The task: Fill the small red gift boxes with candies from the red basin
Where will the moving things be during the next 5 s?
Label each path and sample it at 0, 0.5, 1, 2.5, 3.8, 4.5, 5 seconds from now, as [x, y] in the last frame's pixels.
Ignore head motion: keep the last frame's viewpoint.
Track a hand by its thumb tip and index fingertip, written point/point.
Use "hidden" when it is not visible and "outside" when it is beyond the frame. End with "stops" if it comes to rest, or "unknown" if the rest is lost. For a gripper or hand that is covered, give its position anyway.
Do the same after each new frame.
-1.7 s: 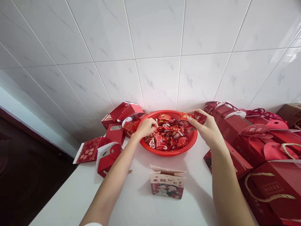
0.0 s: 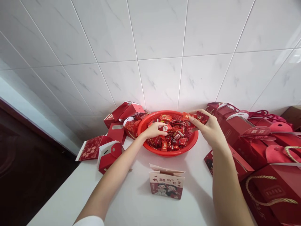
small gift box with cartoon couple: [167, 183] [167, 183] [167, 183] [167, 165] [167, 165] [169, 167] [170, 170]
bunch of red wrapped candies: [197, 117] [191, 120] [195, 122] [171, 149] [174, 149] [175, 141] [169, 156]
red candy packet with round label: [163, 129] [170, 129] [174, 133] hidden hidden hidden hidden
left hand: [167, 135]/[169, 128] [175, 135]/[175, 122] [163, 159]/[165, 152] [162, 167]/[169, 150] [163, 166]/[169, 151] [163, 170]/[171, 152] [163, 175]/[172, 155]
right hand: [188, 115]/[188, 115] [181, 121]/[182, 120] [183, 124]/[184, 121] [168, 149]/[162, 151] [173, 151]/[166, 153] [165, 148]/[169, 141] [169, 161]/[164, 154]

